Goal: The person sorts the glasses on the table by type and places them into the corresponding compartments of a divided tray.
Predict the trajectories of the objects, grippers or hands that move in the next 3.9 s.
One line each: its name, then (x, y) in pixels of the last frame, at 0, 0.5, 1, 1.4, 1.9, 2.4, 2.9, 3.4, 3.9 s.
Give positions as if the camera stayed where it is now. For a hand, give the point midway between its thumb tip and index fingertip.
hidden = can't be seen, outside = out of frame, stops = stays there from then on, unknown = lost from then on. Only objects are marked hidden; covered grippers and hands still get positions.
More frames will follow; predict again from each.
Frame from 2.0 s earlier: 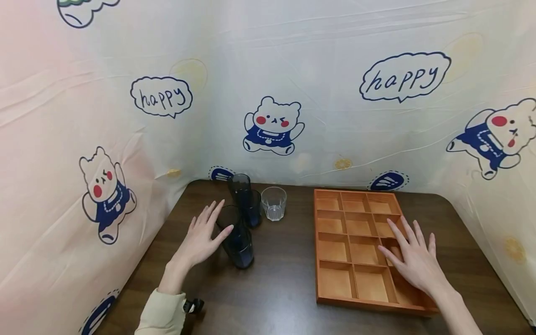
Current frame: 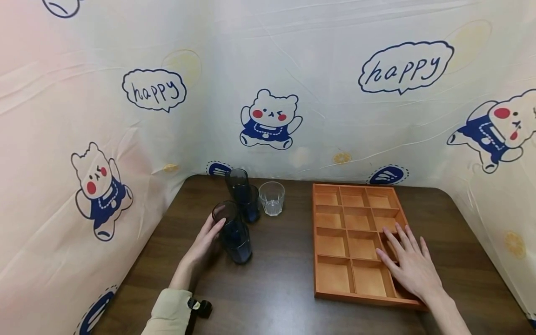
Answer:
dark tinted glass: (229, 219) (229, 219) (229, 219) (229, 219) (228, 218) (215, 209) (210, 198) (210, 192) (216, 191)
left hand: (216, 213) (214, 211) (212, 212) (213, 216) (217, 217) (205, 208) (199, 197) (200, 191) (205, 189)

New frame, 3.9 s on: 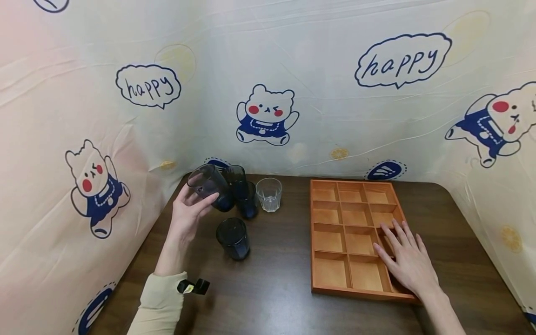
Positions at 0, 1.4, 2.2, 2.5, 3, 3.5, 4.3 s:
dark tinted glass: (212, 188) (250, 190) (283, 197) (287, 196) (296, 194) (302, 191) (313, 181)
left hand: (201, 186) (239, 186) (271, 194) (276, 193) (286, 190) (291, 185) (303, 175)

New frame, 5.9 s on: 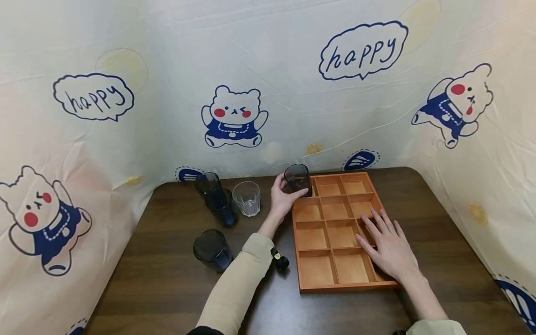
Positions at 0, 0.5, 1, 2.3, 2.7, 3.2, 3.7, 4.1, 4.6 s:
left hand: (290, 180) (291, 181) (289, 184) (274, 212) (271, 220) (270, 235) (265, 252) (257, 257) (227, 245)

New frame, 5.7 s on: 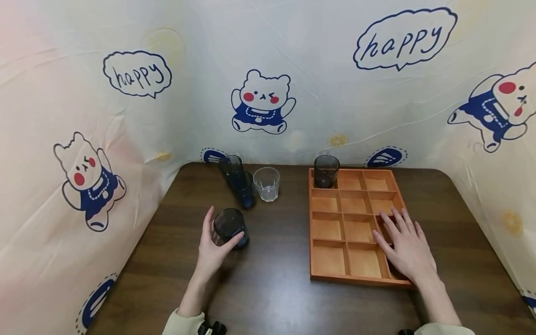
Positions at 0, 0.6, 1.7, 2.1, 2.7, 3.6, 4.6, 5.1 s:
dark tinted glass: (231, 228) (230, 229) (233, 230) (239, 228) (254, 223) (276, 211) (296, 205) (304, 201)
left hand: (217, 221) (221, 223) (224, 225) (228, 222) (247, 213) (269, 204) (288, 196) (297, 191)

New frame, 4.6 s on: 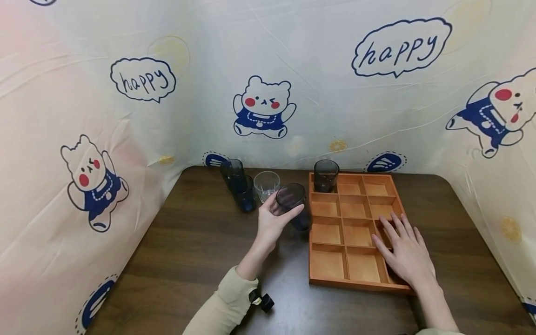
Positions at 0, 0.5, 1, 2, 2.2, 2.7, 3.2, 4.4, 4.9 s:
dark tinted glass: (295, 207) (302, 203) (310, 199) (318, 195) (319, 194) (318, 194) (318, 195) (321, 198) (323, 198)
left hand: (288, 199) (296, 194) (304, 189) (313, 186) (313, 185) (311, 185) (310, 188) (315, 194) (318, 193)

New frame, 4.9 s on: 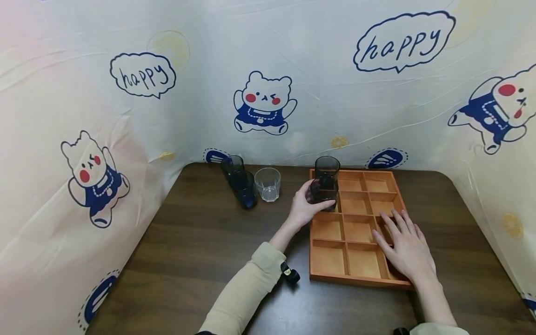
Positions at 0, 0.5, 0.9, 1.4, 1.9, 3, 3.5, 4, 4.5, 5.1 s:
left hand: (318, 190) (320, 190) (322, 191) (316, 193) (302, 195) (256, 188) (240, 189) (229, 190) (224, 189) (229, 189)

